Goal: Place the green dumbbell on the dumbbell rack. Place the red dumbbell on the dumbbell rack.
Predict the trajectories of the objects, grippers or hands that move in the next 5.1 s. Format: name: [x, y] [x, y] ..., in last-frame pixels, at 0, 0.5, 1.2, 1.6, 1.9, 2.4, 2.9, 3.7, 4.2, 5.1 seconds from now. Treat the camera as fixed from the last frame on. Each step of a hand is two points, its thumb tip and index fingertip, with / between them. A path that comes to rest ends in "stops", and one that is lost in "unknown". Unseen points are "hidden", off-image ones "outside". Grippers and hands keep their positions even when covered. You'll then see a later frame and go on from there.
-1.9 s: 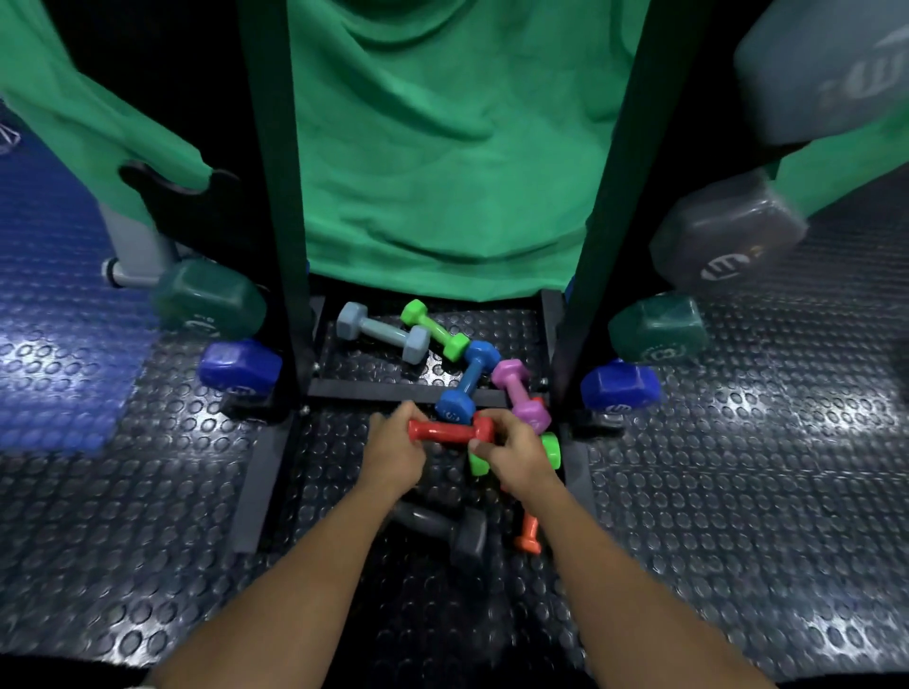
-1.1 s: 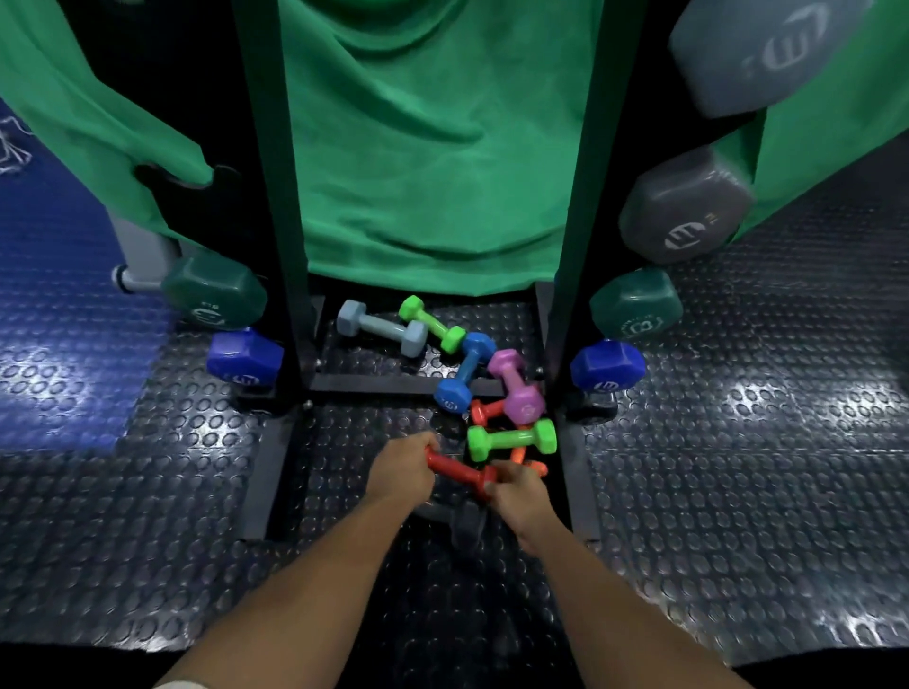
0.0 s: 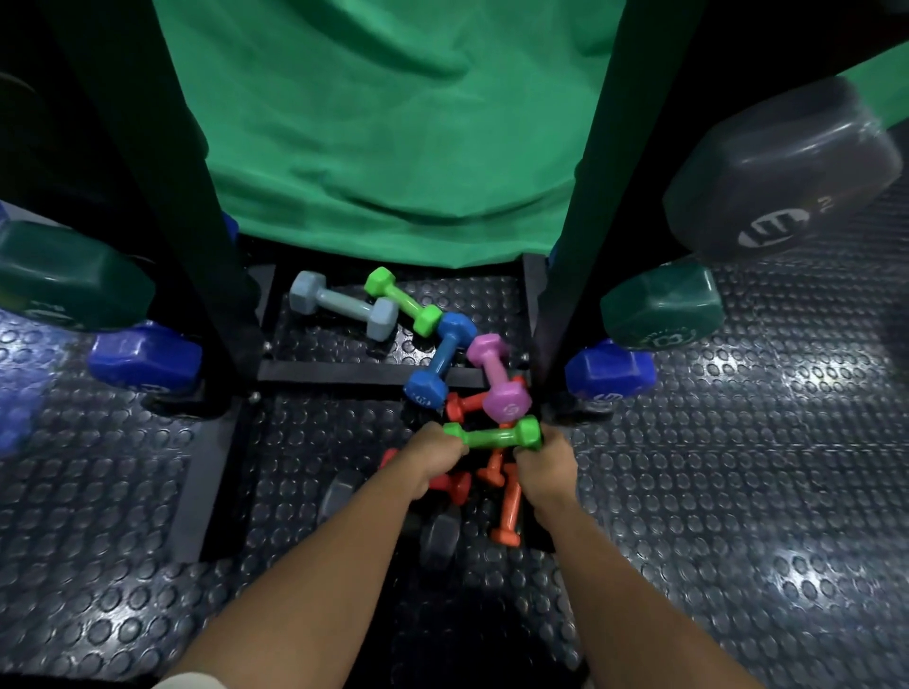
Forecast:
lime green dumbbell: [491, 438] [437, 400] hidden hidden hidden hidden hidden hidden hidden hidden
left hand: [461, 453]/[460, 446] [424, 387]/[394, 375] unknown
right hand: [523, 455]/[522, 443] [462, 419]/[487, 410] unknown

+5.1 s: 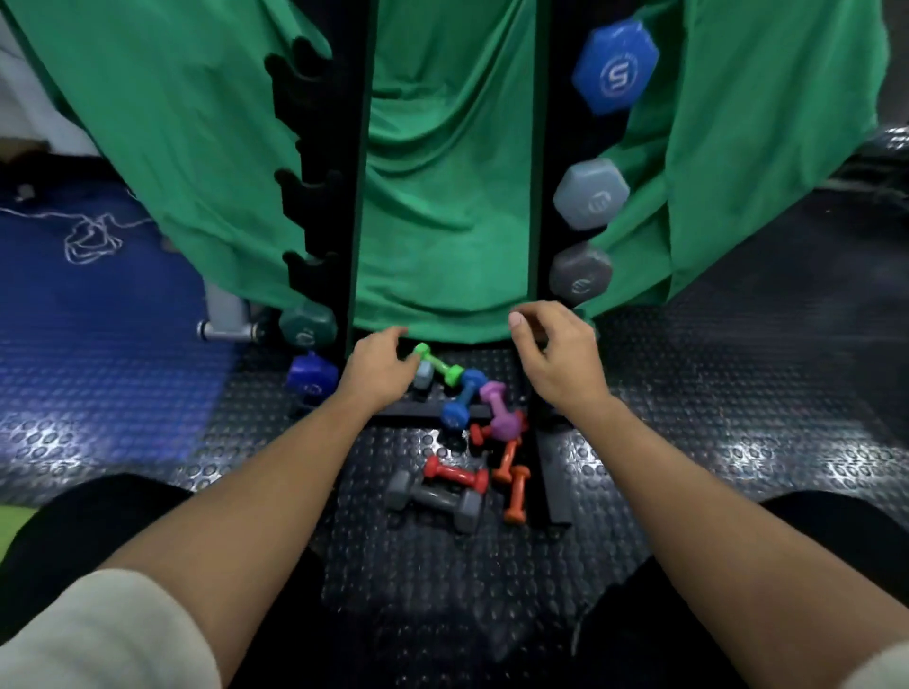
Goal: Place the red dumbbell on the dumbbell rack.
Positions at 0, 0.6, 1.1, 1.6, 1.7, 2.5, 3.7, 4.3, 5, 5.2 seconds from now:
red dumbbell: [456, 475] [456, 475] [457, 472] [448, 442] [443, 425] [447, 228] outside outside outside outside
left hand: [418, 357]/[404, 332] [435, 464]/[422, 440] [448, 479]/[443, 461] [424, 452]/[432, 438] [420, 437]/[427, 420] [412, 235]/[409, 188] outside outside outside outside
right hand: [518, 314]/[518, 316] [481, 450]/[478, 450] [471, 480]/[474, 471] [472, 444]/[465, 429] [465, 429]/[463, 412] [470, 235]/[491, 213] outside outside outside outside

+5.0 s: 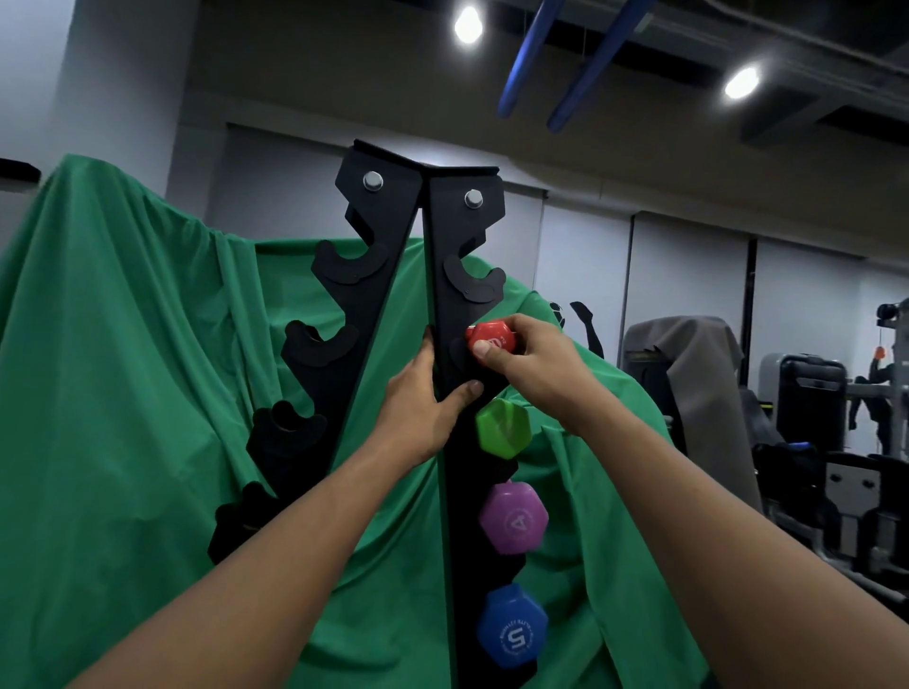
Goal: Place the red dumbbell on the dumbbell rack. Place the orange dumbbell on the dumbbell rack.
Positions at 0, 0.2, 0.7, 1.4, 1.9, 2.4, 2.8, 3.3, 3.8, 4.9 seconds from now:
orange dumbbell: outside outside outside outside outside outside outside outside outside [358, 646]
left hand: [483, 383]/[434, 326] [480, 385]/[447, 330] [475, 414]/[428, 322] outside/[383, 570] outside outside outside outside outside [311, 643]/[306, 600]
right hand: [475, 344]/[486, 335] [475, 343]/[488, 334] [482, 354]/[526, 322] outside/[479, 635] outside outside outside outside outside [415, 665]/[410, 631]

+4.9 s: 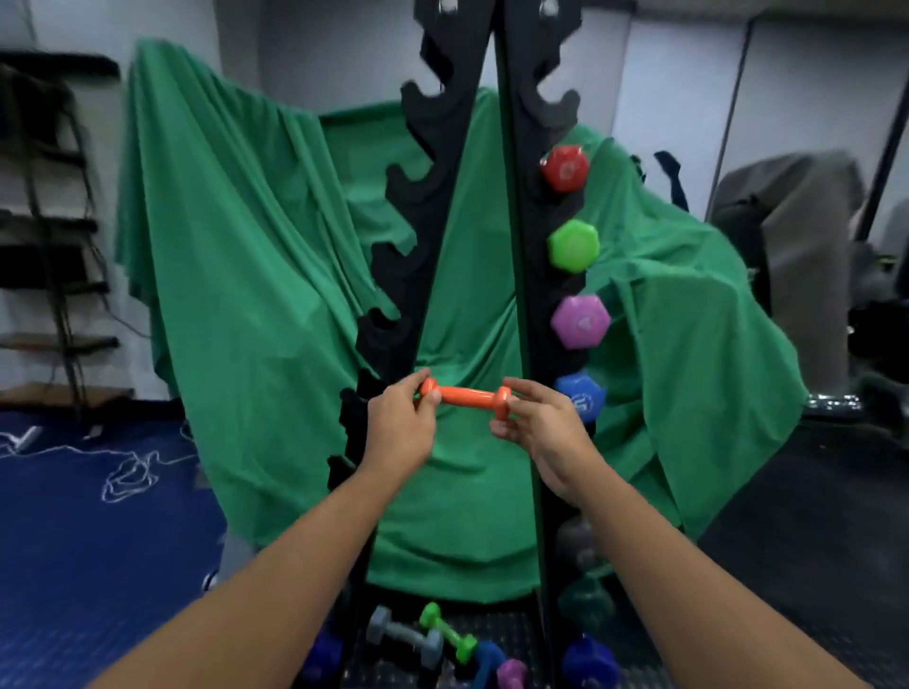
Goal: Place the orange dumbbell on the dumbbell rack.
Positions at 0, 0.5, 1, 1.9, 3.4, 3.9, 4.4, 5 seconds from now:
orange dumbbell: [466, 396] [531, 182] [617, 27] [554, 68] [560, 70] [549, 70] [558, 77] [556, 68]
left hand: [436, 388]/[428, 368] [490, 182]/[502, 169] [539, 146]/[500, 124] [533, 169]/[501, 129] stops
right hand: [506, 406]/[501, 389] [569, 195]/[553, 178] [612, 53]/[619, 27] [546, 73]/[554, 58] [557, 104]/[568, 63] [544, 100]/[556, 64] [544, 104]/[561, 59] [542, 105]/[561, 47]

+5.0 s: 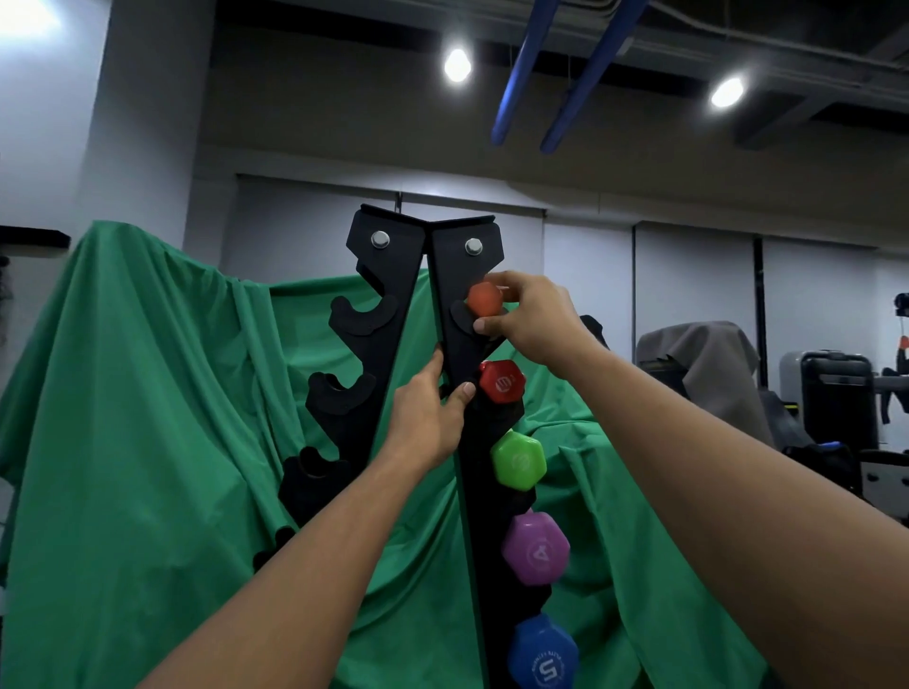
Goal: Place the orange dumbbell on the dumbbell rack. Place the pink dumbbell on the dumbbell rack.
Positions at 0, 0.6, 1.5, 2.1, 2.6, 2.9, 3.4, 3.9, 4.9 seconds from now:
left hand: [469, 382]/[436, 341] [471, 382]/[437, 344] [452, 473]/[429, 387] outside outside outside outside outside outside
right hand: [474, 326]/[489, 276] [476, 331]/[507, 286] [481, 455]/[500, 392] outside outside outside outside outside outside

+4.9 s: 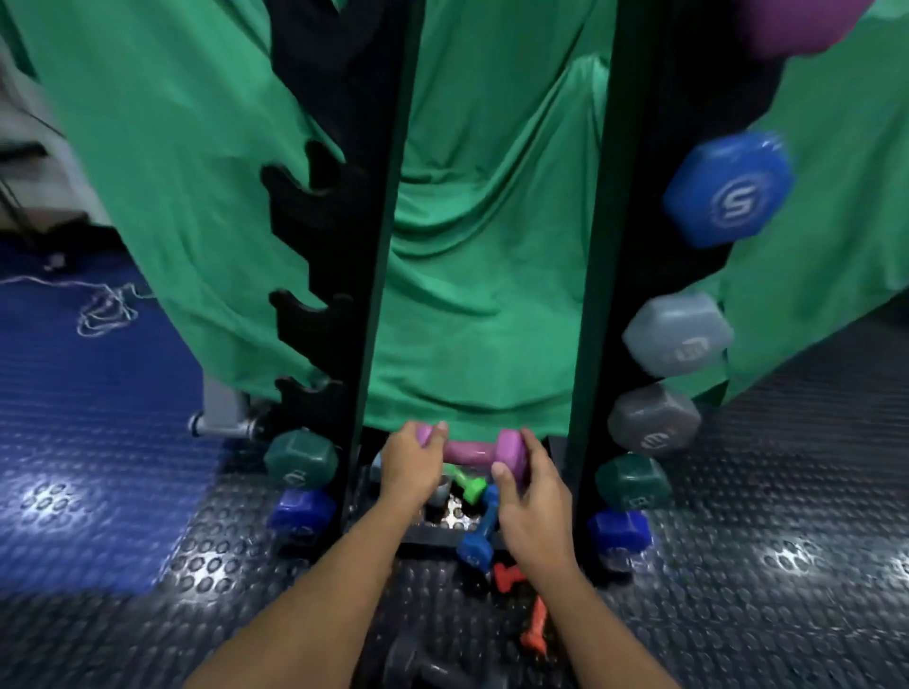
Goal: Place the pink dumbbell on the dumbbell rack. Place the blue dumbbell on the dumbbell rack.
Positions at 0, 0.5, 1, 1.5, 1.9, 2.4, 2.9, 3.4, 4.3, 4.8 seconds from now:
pink dumbbell: [470, 452] [488, 351] outside outside outside outside [319, 4] outside outside outside
left hand: [445, 420]/[435, 444] [453, 340]/[422, 332] outside outside outside outside outside outside [354, 254]/[361, 167] [443, 495]/[445, 433]
right hand: [500, 463]/[525, 429] [542, 367]/[586, 309] outside outside outside outside outside outside [435, 247]/[437, 164] [516, 487]/[509, 441]

